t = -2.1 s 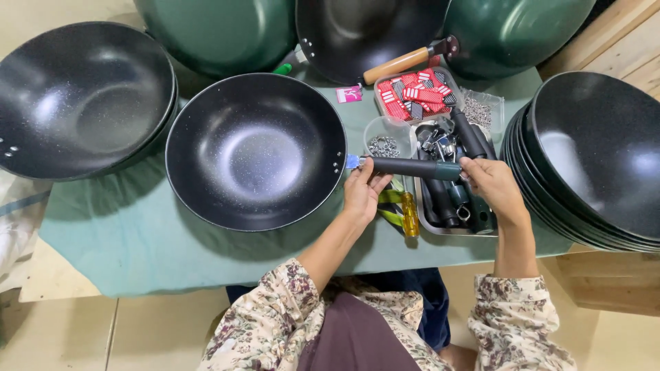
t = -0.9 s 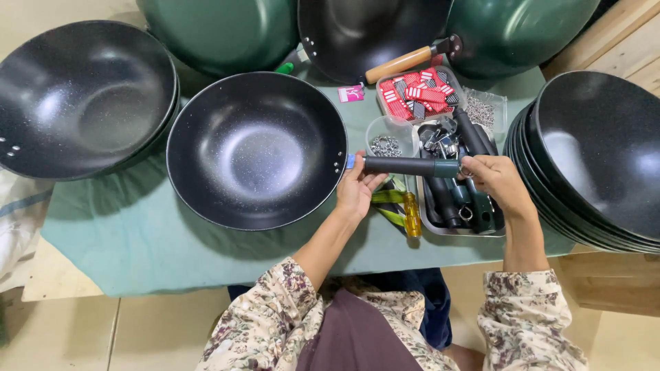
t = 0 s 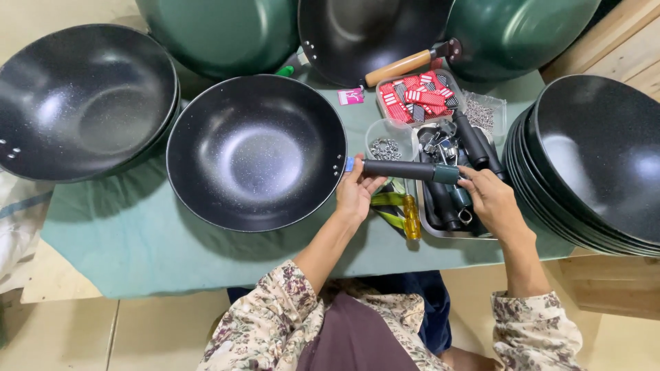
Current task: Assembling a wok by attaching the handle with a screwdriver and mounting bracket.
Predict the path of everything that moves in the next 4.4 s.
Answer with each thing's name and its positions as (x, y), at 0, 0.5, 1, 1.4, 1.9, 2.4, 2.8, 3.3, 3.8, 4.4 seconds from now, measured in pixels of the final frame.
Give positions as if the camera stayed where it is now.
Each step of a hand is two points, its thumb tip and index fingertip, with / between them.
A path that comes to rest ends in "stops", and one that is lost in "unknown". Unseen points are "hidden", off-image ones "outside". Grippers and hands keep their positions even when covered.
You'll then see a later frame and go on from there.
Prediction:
right hand: (459, 180)/(455, 168) (452, 161)/(460, 178) (455, 178)/(453, 163) (458, 172)/(454, 168) (453, 166)/(458, 182) (457, 181)/(451, 166) (454, 163)/(458, 182) (458, 169)/(450, 164) (445, 172)/(446, 162) (453, 181)/(448, 165)

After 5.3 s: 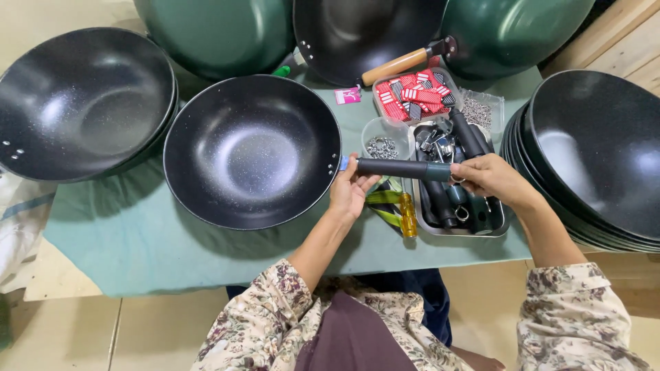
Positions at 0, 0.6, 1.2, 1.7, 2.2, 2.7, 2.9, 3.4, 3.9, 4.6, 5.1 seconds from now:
right hand: (450, 166)/(457, 187) (453, 161)/(453, 161) (455, 169)/(452, 173) (450, 162)/(456, 178) (458, 175)/(454, 161) (454, 167)/(454, 175) (452, 165)/(454, 178) (452, 175)/(452, 159) (453, 164)/(453, 172) (448, 176)/(450, 164) (451, 161)/(454, 178)

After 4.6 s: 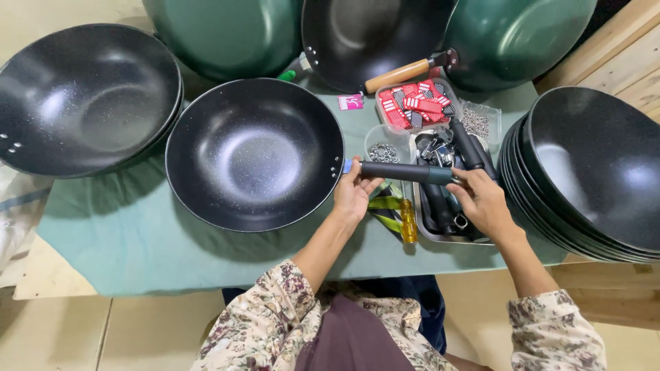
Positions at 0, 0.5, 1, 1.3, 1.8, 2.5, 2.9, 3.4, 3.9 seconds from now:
right hand: (448, 185)/(451, 173) (453, 169)/(455, 186) (451, 186)/(450, 172) (455, 169)/(454, 189) (451, 180)/(449, 168) (450, 170)/(455, 187) (451, 165)/(447, 175) (452, 183)/(448, 168) (448, 176)/(446, 176)

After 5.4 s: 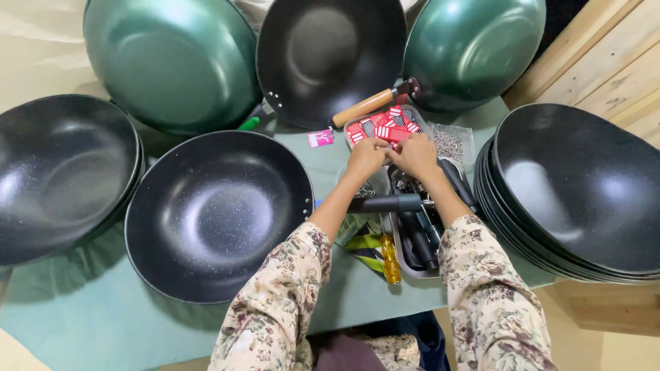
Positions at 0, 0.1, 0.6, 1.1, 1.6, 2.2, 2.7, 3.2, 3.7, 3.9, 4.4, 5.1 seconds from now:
black and white striped tag: hidden hidden (407, 129) (413, 138) (405, 142) (404, 146) (405, 149) (403, 154) (392, 182) (372, 218) (356, 268) (347, 271)
small silver ball chain: hidden hidden hidden hidden hidden hidden hidden hidden (431, 156) (422, 185) (388, 230) (353, 256)
left hand: (383, 150)/(388, 143) (381, 151)/(387, 145) (394, 140)/(408, 122) (407, 136)/(408, 125) (400, 141)/(400, 126) (401, 142)/(401, 131) (403, 142)/(402, 132) (402, 145)/(401, 136) (387, 176)/(394, 163) (370, 205)/(377, 191) (360, 250)/(371, 246) (346, 260)/(350, 259)
right hand: (387, 151)/(399, 155) (385, 154)/(396, 156) (400, 136)/(406, 144) (408, 113)/(413, 125) (448, 134)/(446, 135) (461, 140)/(458, 144) (462, 136)/(461, 139) (468, 110)/(470, 112) (447, 145)/(443, 144) (440, 178)/(434, 179) (397, 224)/(388, 222) (357, 256)/(348, 249)

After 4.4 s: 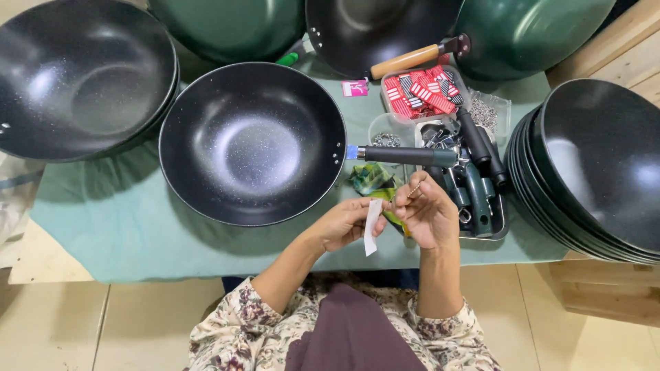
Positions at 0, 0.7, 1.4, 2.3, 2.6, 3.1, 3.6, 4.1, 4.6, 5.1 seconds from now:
black and white striped tag: (372, 226) (364, 227) (361, 239) (361, 222) (371, 221) (373, 213) (376, 213) (379, 218) (401, 216) (443, 186)
small silver ball chain: (411, 192) (374, 213) (371, 215) (363, 214) (378, 214) (378, 214) (378, 212) (379, 214) (400, 207) (451, 178)
left hand: (379, 209)/(391, 206) (364, 216)/(367, 217) (353, 221)/(370, 212) (356, 213)/(359, 208) (370, 227)/(372, 206) (369, 222)/(374, 206) (369, 221)/(372, 200) (372, 220)/(378, 211) (399, 211)/(396, 207) (436, 183)/(433, 185)
right hand: (423, 186)/(413, 183) (376, 214)/(369, 204) (376, 217)/(374, 216) (365, 215)/(365, 213) (380, 209)/(381, 208) (380, 214)/(382, 212) (379, 212)/(381, 209) (382, 214)/(384, 210) (406, 208)/(404, 200) (463, 181)/(463, 178)

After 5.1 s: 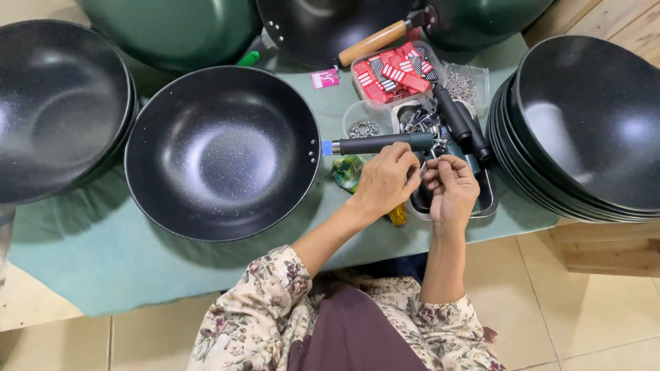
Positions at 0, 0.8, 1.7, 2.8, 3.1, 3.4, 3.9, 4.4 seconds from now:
black and white striped tag: (424, 169) (434, 157) hidden hidden hidden hidden hidden hidden
small silver ball chain: (430, 160) (437, 146) (437, 144) (435, 146) (434, 153) (436, 152) (438, 149) (443, 151)
left hand: (415, 167)/(412, 170) (425, 163)/(420, 161) (428, 154)/(422, 151) (427, 153)/(423, 151) (426, 156)/(421, 154) (430, 160)/(426, 156) (434, 163)/(430, 160) (438, 168)/(437, 166)
right hand: (444, 160)/(444, 157) (446, 145)/(449, 139) (446, 136)/(446, 124) (443, 142)/(435, 132) (443, 152)/(435, 144) (441, 148)/(437, 136) (438, 151)/(440, 139) (446, 154)/(445, 139)

